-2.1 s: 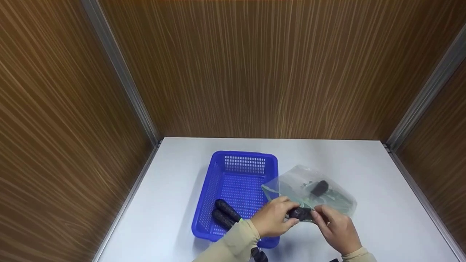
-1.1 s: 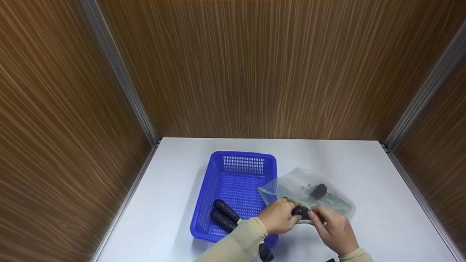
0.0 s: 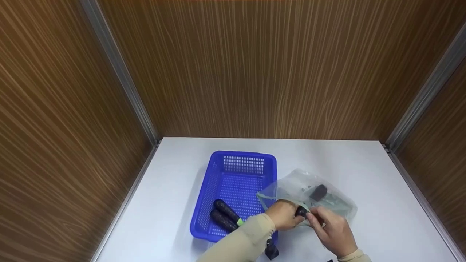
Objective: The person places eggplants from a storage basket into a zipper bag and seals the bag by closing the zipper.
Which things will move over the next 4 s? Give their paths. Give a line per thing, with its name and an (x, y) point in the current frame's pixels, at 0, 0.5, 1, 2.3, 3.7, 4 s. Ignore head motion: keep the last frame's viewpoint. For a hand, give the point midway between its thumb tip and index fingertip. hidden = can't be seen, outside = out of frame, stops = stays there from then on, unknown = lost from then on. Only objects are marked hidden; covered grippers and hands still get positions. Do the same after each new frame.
clear zipper bag with green seal: (309, 196) (310, 196) (309, 196) (311, 200) (314, 208) (314, 207)
dark purple eggplant with green stem: (304, 212) (304, 211) (304, 210) (310, 211) (317, 206) (317, 206)
left hand: (303, 216) (306, 211) (308, 208) (307, 222) (236, 190) (235, 188)
right hand: (312, 212) (311, 213) (312, 214) (319, 220) (326, 230) (327, 228)

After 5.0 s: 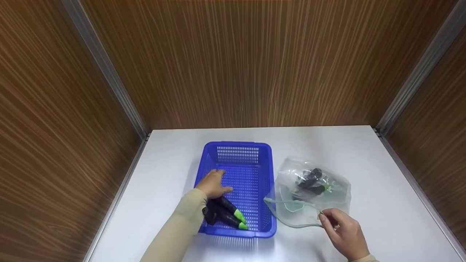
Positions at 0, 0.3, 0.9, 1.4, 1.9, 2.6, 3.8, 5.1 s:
dark purple eggplant with green stem: (229, 207) (229, 207) (229, 207) (229, 207) (231, 204) (233, 203) (241, 193) (242, 192)
left hand: (232, 178) (235, 179) (236, 183) (234, 190) (227, 199) (226, 201) (232, 196) (235, 190)

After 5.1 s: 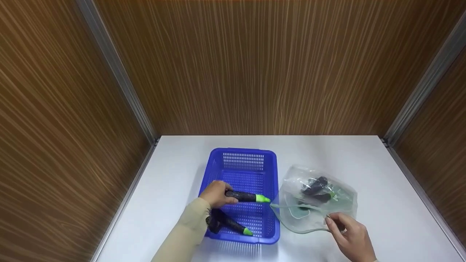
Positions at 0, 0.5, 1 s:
dark purple eggplant with green stem: (246, 197) (244, 194) (239, 189)
left hand: (239, 195) (239, 187) (235, 182)

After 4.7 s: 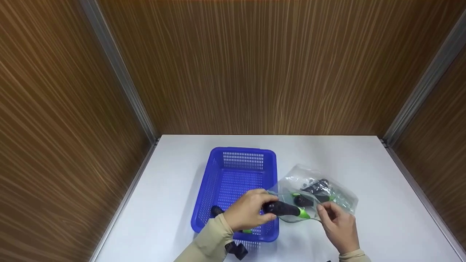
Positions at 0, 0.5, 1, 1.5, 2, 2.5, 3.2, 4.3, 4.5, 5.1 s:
dark purple eggplant with green stem: (285, 210) (290, 211) (290, 209) (293, 209) (297, 209) (300, 210) (304, 211) (304, 208) stops
left hand: (282, 206) (286, 207) (286, 206) (288, 206) (292, 208) (296, 207) (302, 210) (299, 211) stops

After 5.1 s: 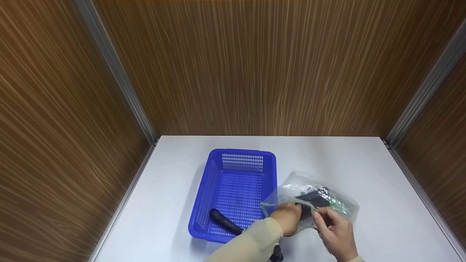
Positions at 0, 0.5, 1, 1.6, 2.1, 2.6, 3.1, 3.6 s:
left hand: (299, 216) (303, 218) (301, 215) (270, 202) (250, 196) (235, 198) (229, 201) (226, 206)

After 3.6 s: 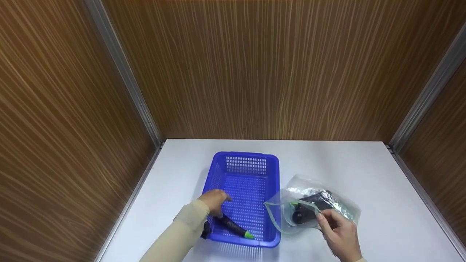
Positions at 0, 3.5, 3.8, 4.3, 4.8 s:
dark purple eggplant with green stem: (232, 226) (235, 213) (234, 208) (234, 204) (238, 205)

